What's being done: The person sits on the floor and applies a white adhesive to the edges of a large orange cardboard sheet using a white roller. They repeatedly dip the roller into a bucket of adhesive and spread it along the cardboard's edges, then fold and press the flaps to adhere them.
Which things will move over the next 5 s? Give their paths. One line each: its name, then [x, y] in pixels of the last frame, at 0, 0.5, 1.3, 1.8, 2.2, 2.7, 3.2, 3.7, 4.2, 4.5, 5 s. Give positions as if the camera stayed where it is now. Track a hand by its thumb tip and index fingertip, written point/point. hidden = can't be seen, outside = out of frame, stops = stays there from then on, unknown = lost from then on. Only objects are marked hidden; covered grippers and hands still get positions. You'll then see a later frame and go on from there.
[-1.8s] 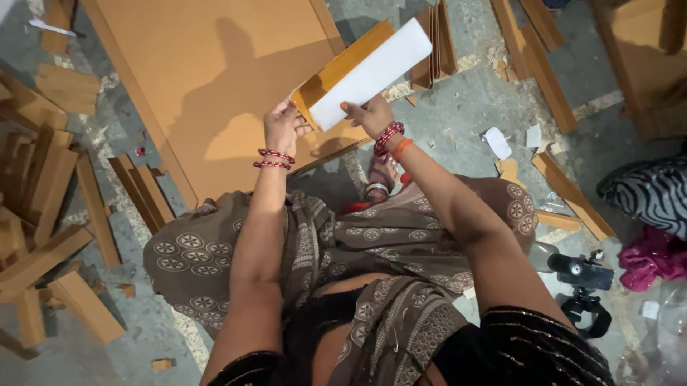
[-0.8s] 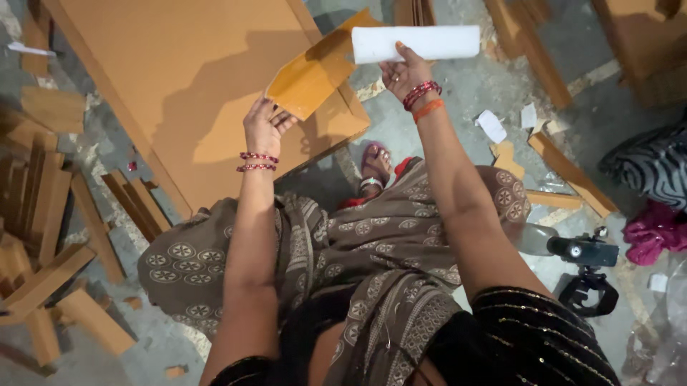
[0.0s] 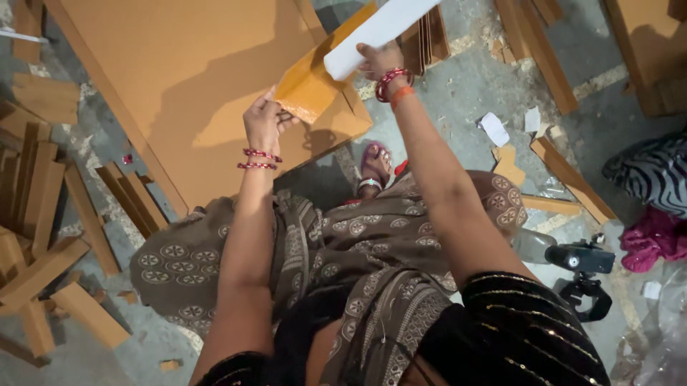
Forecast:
glossy notched orange cardboard strip: [322, 66] [330, 68] [331, 37] [329, 32] [323, 58] [330, 57] [339, 52] [335, 64] [292, 73] stops
long white foam piece: [381, 32] [377, 20] [360, 42] [343, 47] [432, 26] [445, 35] [437, 48] [433, 71] [439, 49] [390, 26] [369, 38]
left hand: [276, 94]/[282, 90] [284, 103]/[284, 87] [291, 109]/[289, 88] [287, 108]/[289, 91] [281, 105]/[279, 90] [284, 110]/[283, 100] [294, 113]/[292, 103] [287, 123]/[287, 116] [197, 108]/[199, 99] [204, 107]/[204, 99] [204, 105]/[203, 97]
right hand: [360, 45]/[369, 43] [349, 40]/[351, 47] [325, 67]/[330, 69] [326, 66]/[326, 67] [414, 24]/[406, 30] [438, 26]/[423, 31] [416, 39]/[411, 46] [414, 61]/[410, 67] [420, 40]/[414, 46] [365, 45]/[381, 33] [347, 65]/[354, 56]

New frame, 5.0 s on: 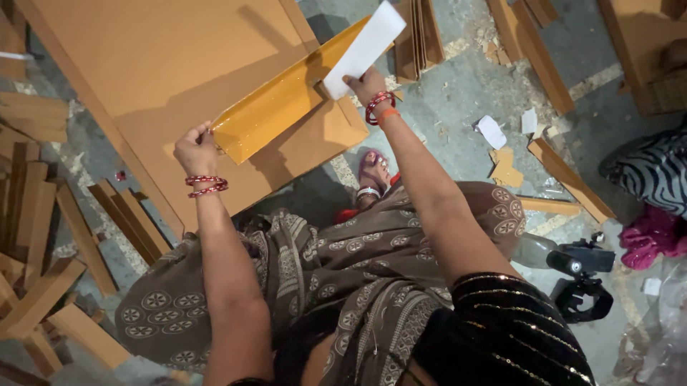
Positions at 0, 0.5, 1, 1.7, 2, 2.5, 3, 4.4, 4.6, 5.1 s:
glossy notched orange cardboard strip: [292, 94] [268, 111] [262, 113] [268, 128] [271, 131] [274, 134] [264, 139] [248, 79] [260, 73] [271, 66]
long white foam piece: [365, 49] [446, 58] [374, 57] [384, 45] [369, 61] [389, 45] [342, 65] [263, 92] [265, 95] [279, 90]
left hand: [207, 129]/[206, 122] [158, 144]/[157, 142] [155, 151]/[156, 147] [165, 163]/[164, 158] [167, 165]/[169, 160] [177, 167]/[180, 166] [171, 175]/[173, 171] [192, 149]/[201, 141] [200, 152]/[204, 141] [217, 156]/[218, 151]
right hand: [345, 78]/[351, 69] [419, 51]/[425, 50] [374, 75]/[390, 56] [366, 67]/[381, 57] [363, 70]/[377, 62] [364, 64]/[387, 64] [315, 88]/[321, 88] [243, 122]/[248, 117] [247, 126]/[254, 118] [261, 115]/[264, 110]

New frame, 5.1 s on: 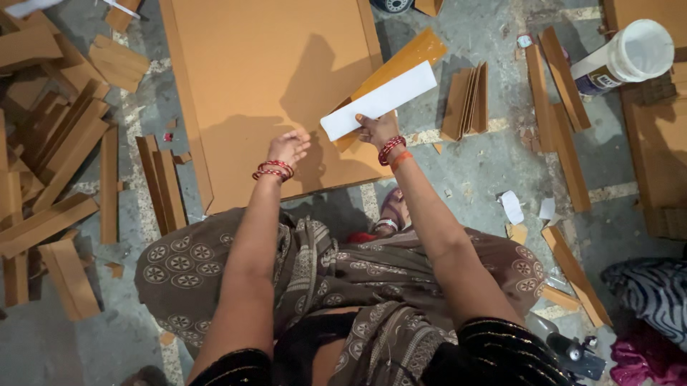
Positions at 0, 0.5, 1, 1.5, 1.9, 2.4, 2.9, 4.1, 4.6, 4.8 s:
glossy notched orange cardboard strip: [384, 77] [406, 82] [384, 96] [388, 95] [393, 90] [397, 98] [400, 103] [347, 75] [300, 68] [299, 62]
long white foam piece: [379, 100] [413, 96] [493, 86] [505, 169] [525, 160] [487, 185] stops
left hand: [298, 140]/[301, 135] [320, 135]/[324, 128] [325, 126]/[328, 118] [330, 118]/[333, 119] [334, 117]/[340, 122] [348, 125]/[357, 132] [360, 137]/[365, 144] [310, 87]/[329, 76] [279, 84]/[285, 72] [289, 90]/[286, 68]
right hand: [358, 117]/[361, 113] [388, 110]/[388, 110] [464, 91]/[449, 91] [478, 154]/[468, 161] [477, 154]/[473, 157] [429, 143]/[424, 143] [403, 142]/[402, 136] [381, 113]/[373, 100] [351, 104]/[345, 99] [359, 91]/[348, 77]

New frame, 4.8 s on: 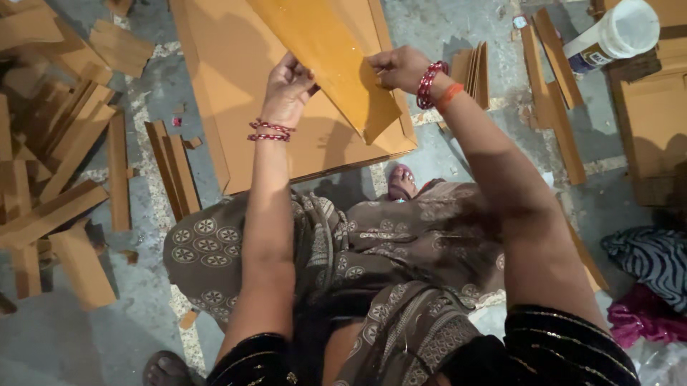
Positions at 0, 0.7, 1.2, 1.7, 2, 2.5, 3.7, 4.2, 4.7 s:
glossy notched orange cardboard strip: [322, 48] [310, 28] [297, 19] [291, 17] [291, 11] [267, 2] [293, 82] stops
grey plastic bucket: outside outside outside outside outside outside outside outside [141, 90]
short white foam roll: hidden hidden hidden hidden hidden hidden outside outside [159, 97]
left hand: [313, 77]/[309, 54] [327, 78]/[320, 50] [330, 81]/[335, 73] [335, 82]/[329, 86] [331, 78]/[331, 75] [318, 71]/[319, 80] [318, 122]/[317, 121] [319, 113]/[317, 113] [322, 110]/[321, 111]
right hand: [381, 78]/[369, 65] [348, 118]/[377, 35] [350, 113]/[377, 37] [344, 109]/[372, 39] [338, 108]/[370, 40] [328, 101]/[358, 39] outside outside [185, 65]/[185, 69]

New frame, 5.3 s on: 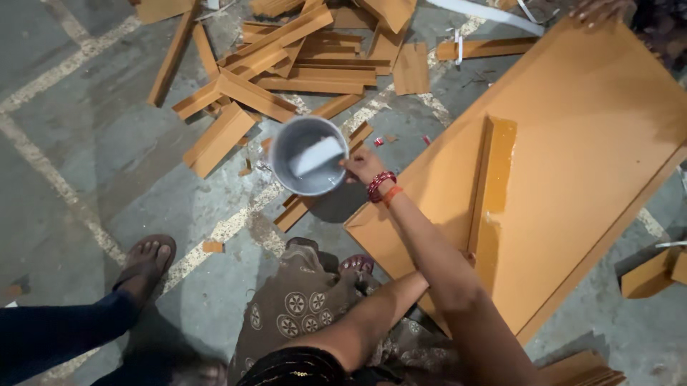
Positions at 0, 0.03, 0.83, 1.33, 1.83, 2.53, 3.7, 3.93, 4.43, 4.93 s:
glossy notched orange cardboard strip: [489, 209] [490, 211] [485, 205] [485, 202] [484, 204] [485, 209] [464, 195] [465, 197] [466, 203] [489, 195]
grey plastic bucket: [309, 157] [314, 160] [349, 158] stops
short white foam roll: [317, 157] [321, 161] [331, 165] [331, 161] [327, 163] [376, 142] [654, 289] [631, 296] [581, 260] [581, 260]
left hand: [467, 243]/[463, 238] [466, 243]/[463, 238] [462, 247]/[461, 242] [458, 241]/[459, 237] [455, 238]/[458, 235] [460, 243]/[467, 241] [433, 224]/[437, 228] [436, 229]/[440, 232] [441, 232]/[441, 231] [467, 236]/[468, 233]
right hand: [341, 161]/[348, 167] [345, 161]/[350, 166] [352, 164]/[350, 163] [350, 150]/[353, 151] [339, 153]/[340, 152] [405, 157]/[412, 130] [619, 303]/[629, 307] [606, 303]/[611, 314] [607, 295]/[622, 305] [525, 282]/[548, 266]

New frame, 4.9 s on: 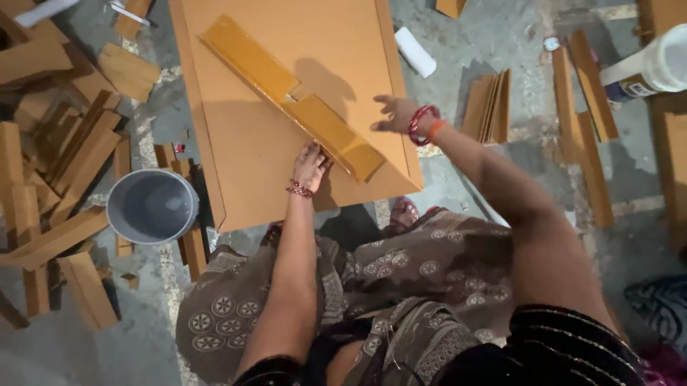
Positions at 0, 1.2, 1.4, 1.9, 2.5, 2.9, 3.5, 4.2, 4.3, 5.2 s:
glossy notched orange cardboard strip: [292, 102] [274, 36] [271, 35] [282, 35] [288, 37] [250, 32] [225, 52] [235, 51] [233, 49] [262, 50]
left hand: [316, 145]/[317, 140] [324, 125]/[322, 114] [326, 124]/[323, 110] [325, 125]/[321, 113] [326, 121]/[322, 114] [317, 122]/[315, 121] [267, 117]/[260, 101] [300, 117]/[297, 107] [301, 115]/[297, 106] [292, 107]/[284, 100]
right hand: [375, 128]/[379, 98] [340, 148]/[357, 79] [336, 148]/[358, 79] [328, 145]/[362, 86] [327, 136]/[359, 85] [320, 138]/[345, 87] [328, 157]/[326, 81] [307, 131]/[320, 60] [305, 128]/[322, 62] [321, 122]/[327, 62]

